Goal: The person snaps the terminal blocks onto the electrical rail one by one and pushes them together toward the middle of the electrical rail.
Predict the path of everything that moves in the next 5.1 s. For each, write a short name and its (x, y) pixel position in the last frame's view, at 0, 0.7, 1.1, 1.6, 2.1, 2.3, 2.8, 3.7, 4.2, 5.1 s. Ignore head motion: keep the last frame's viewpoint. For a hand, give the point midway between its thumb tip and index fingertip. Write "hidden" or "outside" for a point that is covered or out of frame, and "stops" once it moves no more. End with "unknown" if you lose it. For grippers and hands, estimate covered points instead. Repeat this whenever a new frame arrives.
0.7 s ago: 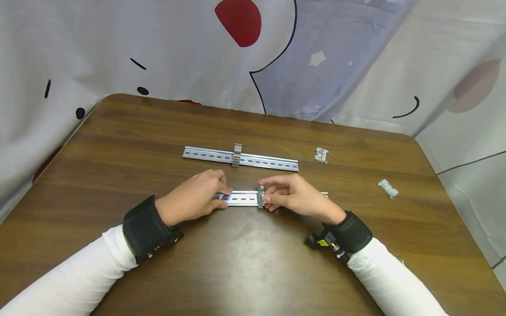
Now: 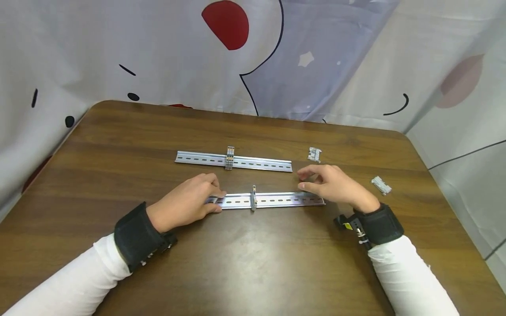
gray terminal block: (381, 185) (381, 185) (382, 187) (356, 193) (324, 198) (322, 197) (319, 197) (320, 197) (294, 197) (257, 198)
right hand: (296, 179) (365, 170) (375, 182) (350, 190) (318, 193) (315, 191) (318, 188) (311, 189) (291, 191) (254, 192)

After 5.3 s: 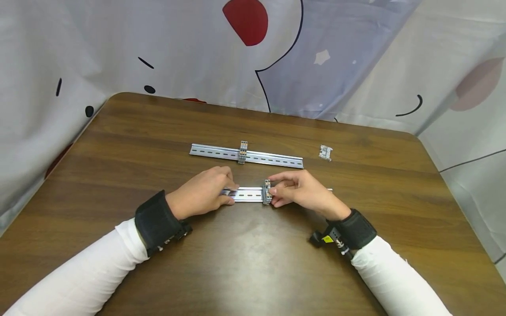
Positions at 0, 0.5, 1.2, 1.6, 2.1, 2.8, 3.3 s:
gray terminal block: (326, 153) (324, 152) (328, 159) (339, 174) (344, 195) (335, 194) (333, 193)
right hand: (266, 187) (312, 158) (323, 160) (335, 170) (339, 190) (330, 186) (331, 186)

